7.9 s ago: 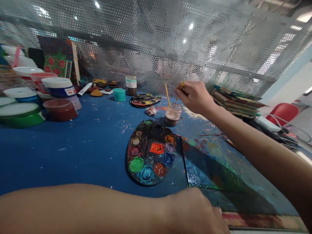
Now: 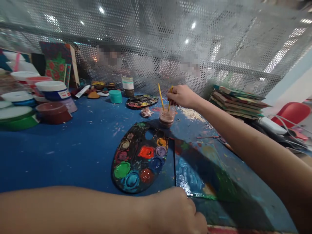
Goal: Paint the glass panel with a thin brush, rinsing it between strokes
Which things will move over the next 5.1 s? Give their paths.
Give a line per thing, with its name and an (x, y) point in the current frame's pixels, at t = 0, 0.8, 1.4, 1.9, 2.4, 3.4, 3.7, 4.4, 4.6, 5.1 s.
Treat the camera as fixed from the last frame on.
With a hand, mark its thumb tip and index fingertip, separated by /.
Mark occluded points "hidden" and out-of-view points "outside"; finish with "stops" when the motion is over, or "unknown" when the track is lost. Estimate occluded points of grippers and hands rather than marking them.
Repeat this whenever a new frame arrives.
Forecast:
thin yellow paintbrush: (170, 99) (176, 93) (174, 93) (181, 85) (191, 105) (200, 115) (203, 116) (201, 114) (206, 114) (204, 114)
left hand: (188, 224)/(184, 231) (187, 224)/(183, 229) (187, 222)/(183, 228) (187, 225)/(183, 232) (189, 224)/(182, 231) (189, 224)/(182, 233) (190, 224)/(182, 232) (194, 226)/(183, 232) (192, 226)/(183, 233) (195, 228)/(183, 232)
right hand: (168, 96)/(170, 103) (173, 88)/(177, 99) (171, 90)/(175, 99) (177, 82)/(181, 93) (192, 106)/(188, 108) (206, 119)/(201, 120) (207, 121)/(201, 122) (205, 115)/(203, 117) (209, 114)/(208, 116) (213, 109)/(214, 115)

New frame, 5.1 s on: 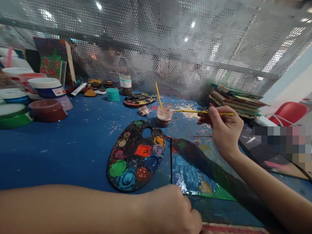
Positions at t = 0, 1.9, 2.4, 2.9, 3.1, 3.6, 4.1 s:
thin yellow paintbrush: (201, 112) (216, 118) (240, 111) (265, 104) (253, 104) (231, 118) (240, 138)
right hand: (210, 107)/(210, 113) (227, 114)/(225, 118) unknown

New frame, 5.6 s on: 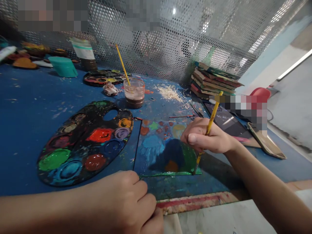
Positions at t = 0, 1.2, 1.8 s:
thin yellow paintbrush: (208, 131) (218, 102) (231, 94)
left hand: (145, 225)/(147, 223) outside/(154, 228) outside/(262, 201)
right hand: (188, 140)/(205, 152) (227, 73)/(218, 100) (243, 73)/(227, 92)

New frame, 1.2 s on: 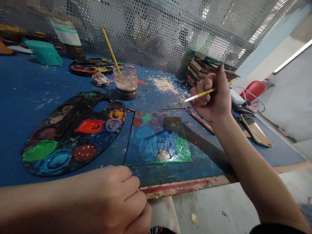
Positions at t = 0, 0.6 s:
thin yellow paintbrush: (209, 92) (223, 85)
left hand: (142, 219)/(144, 212) (231, 217)/(245, 185)
right hand: (218, 61)/(209, 90) (236, 62)/(220, 82)

